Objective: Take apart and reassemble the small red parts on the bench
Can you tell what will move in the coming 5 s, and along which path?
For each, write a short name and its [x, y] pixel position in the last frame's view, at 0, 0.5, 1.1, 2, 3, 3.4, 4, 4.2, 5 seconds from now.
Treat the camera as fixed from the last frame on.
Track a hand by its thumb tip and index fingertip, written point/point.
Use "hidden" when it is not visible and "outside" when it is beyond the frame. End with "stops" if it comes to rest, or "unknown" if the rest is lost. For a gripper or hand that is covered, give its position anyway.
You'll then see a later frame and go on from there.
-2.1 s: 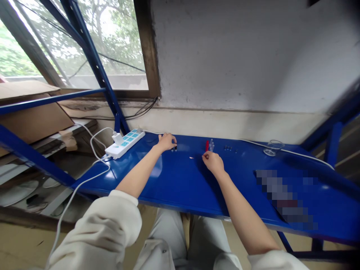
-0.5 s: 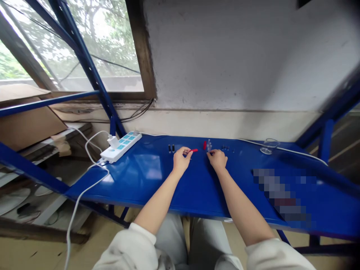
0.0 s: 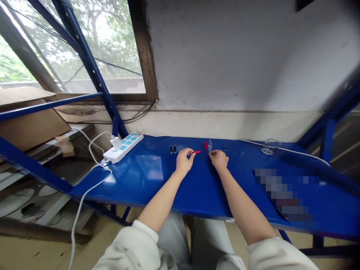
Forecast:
small red sleeve: [197, 152] [195, 151] [196, 150] [199, 153] [179, 149] stops
small clear tube: [210, 152] [200, 153] [200, 153] hidden hidden hidden hidden hidden hidden
left hand: [194, 154]/[194, 153] [192, 152]/[192, 152] [193, 152]/[195, 146] [196, 154]/[197, 153] [178, 146]/[178, 146] [178, 146]/[179, 146] [194, 142]/[198, 137] [203, 153]/[207, 140] [200, 148]/[201, 148]
right hand: [211, 153]/[211, 154] [202, 157]/[202, 158] [202, 157]/[202, 159] [202, 155]/[201, 155] [201, 155]/[198, 156] [200, 155]/[198, 156] [210, 155]/[210, 152] [209, 157]/[209, 150] [205, 156]/[208, 151]

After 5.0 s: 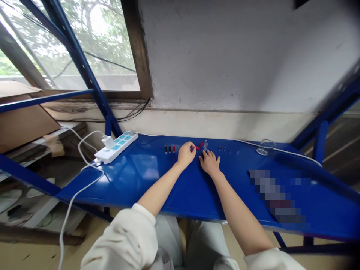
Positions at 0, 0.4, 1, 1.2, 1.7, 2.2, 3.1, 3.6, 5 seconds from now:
small red sleeve: [196, 149] [190, 152] [187, 152] [186, 151] [186, 150] [192, 149] [194, 154] [190, 143] [178, 149]
small clear tube: [205, 147] [205, 147] [196, 148] [195, 150] [194, 150] hidden hidden hidden hidden
left hand: [195, 148]/[196, 149] [187, 153]/[187, 153] [183, 152]/[183, 153] [183, 152]/[182, 152] [183, 151]/[183, 151] [190, 155]/[189, 145] [192, 155]/[194, 153] [187, 142]/[188, 141] [177, 146]/[179, 147]
right hand: [200, 156]/[203, 151] [200, 155]/[203, 150] [200, 150]/[199, 149] [200, 150]/[199, 150] [199, 150]/[199, 151] [195, 154]/[194, 149] [198, 155]/[192, 150] [197, 154]/[194, 148] [197, 155]/[194, 151]

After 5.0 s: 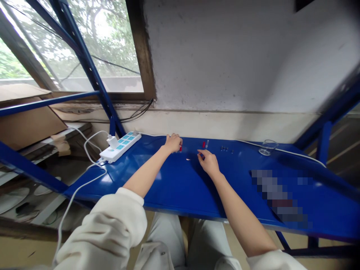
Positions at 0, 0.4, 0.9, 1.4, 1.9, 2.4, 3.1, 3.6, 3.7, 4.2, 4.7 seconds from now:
small red sleeve: [204, 145] [204, 145] [202, 149] [199, 154] [195, 153] [194, 151] [192, 150] [195, 152] [192, 151] [190, 149] [187, 150]
small clear tube: [207, 144] [207, 144] [207, 144] [207, 144] [207, 144] [204, 143] [200, 148] hidden hidden hidden hidden
left hand: [180, 146]/[181, 146] [196, 147]/[201, 141] [202, 147]/[206, 142] [196, 154]/[197, 154] [192, 153]/[192, 153] [191, 153]/[190, 152] [190, 152]/[189, 150] [192, 151]/[191, 150] [190, 150]/[189, 147] [172, 144]/[173, 142] [178, 147]/[179, 147]
right hand: [200, 155]/[196, 151] [203, 156]/[204, 150] [206, 157]/[208, 151] [202, 154]/[205, 149] [200, 150]/[204, 146] [206, 146]/[205, 145] [206, 144]/[207, 148] [199, 149]/[197, 150] [196, 151]/[194, 152] [189, 153]/[190, 153] [187, 154]/[187, 153]

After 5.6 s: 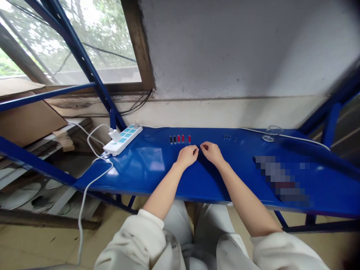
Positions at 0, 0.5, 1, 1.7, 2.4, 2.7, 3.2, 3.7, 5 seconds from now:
small red sleeve: [190, 139] [190, 139] [190, 139] [192, 138] [198, 139] [198, 140] [197, 141] [189, 138] [208, 133]
small clear tube: hidden hidden hidden hidden hidden hidden hidden [201, 134] [211, 133]
left hand: [197, 150]/[198, 153] [197, 150]/[198, 153] [181, 137]/[185, 140] [186, 136]/[183, 133] [195, 141]/[194, 138] [196, 141]/[195, 139] [193, 139]/[194, 146] [185, 135]/[187, 142] [196, 147]/[200, 146]
right hand: [202, 146]/[200, 148] [202, 147]/[199, 149] [200, 147]/[198, 145] [192, 139]/[190, 138] [205, 139]/[202, 130] [205, 137]/[202, 146] [202, 138]/[203, 148] [209, 134]/[204, 140] [207, 135]/[208, 136]

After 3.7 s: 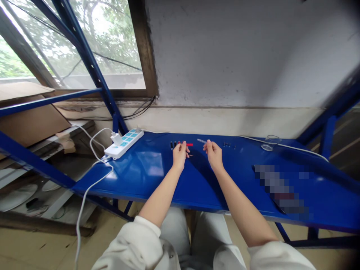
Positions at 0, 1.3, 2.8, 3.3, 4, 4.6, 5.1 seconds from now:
small red sleeve: [183, 143] [183, 143] hidden [196, 147] [196, 148] [192, 148] [193, 150]
small red sleeve: [190, 145] [208, 140] stops
small clear tube: [201, 141] [211, 140] stops
left hand: [186, 142]/[188, 149] [196, 154]/[200, 153] [187, 149]/[185, 140] [193, 147]/[194, 146] [192, 144]/[193, 151] [189, 143]/[190, 148] [191, 146]/[192, 152]
right hand: [209, 142]/[204, 147] [207, 142]/[208, 143] [198, 151]/[199, 156] [202, 144]/[200, 154] [201, 145]/[201, 154] [197, 148]/[195, 148] [193, 154]/[193, 154]

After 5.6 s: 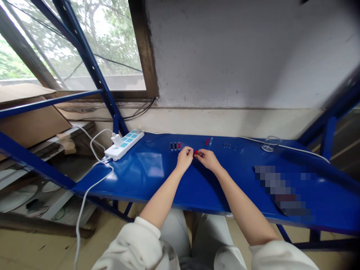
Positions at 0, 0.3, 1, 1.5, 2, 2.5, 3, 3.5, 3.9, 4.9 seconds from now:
small red sleeve: [179, 146] [179, 146] [179, 146] [179, 146] [182, 147] [185, 148] [199, 149] [195, 149] [193, 151] [206, 150]
small red sleeve: [196, 152] [213, 150] [208, 143] stops
small clear tube: [202, 145] [205, 144] [211, 142] stops
left hand: [193, 151]/[194, 152] [197, 155]/[199, 156] [198, 156]/[201, 158] [197, 156]/[199, 155] [183, 150]/[178, 138] [183, 148]/[186, 146] [197, 150]/[198, 148] [192, 145]/[193, 149] [193, 146]/[190, 147] [196, 148]/[196, 153]
right hand: [196, 155]/[197, 157] [209, 150]/[210, 151] [207, 146]/[208, 147] [208, 146]/[211, 149] [210, 150]/[214, 148] [200, 151]/[200, 155] [205, 146]/[203, 155] [199, 151]/[199, 151] [201, 150]/[201, 150] [194, 157]/[194, 158]

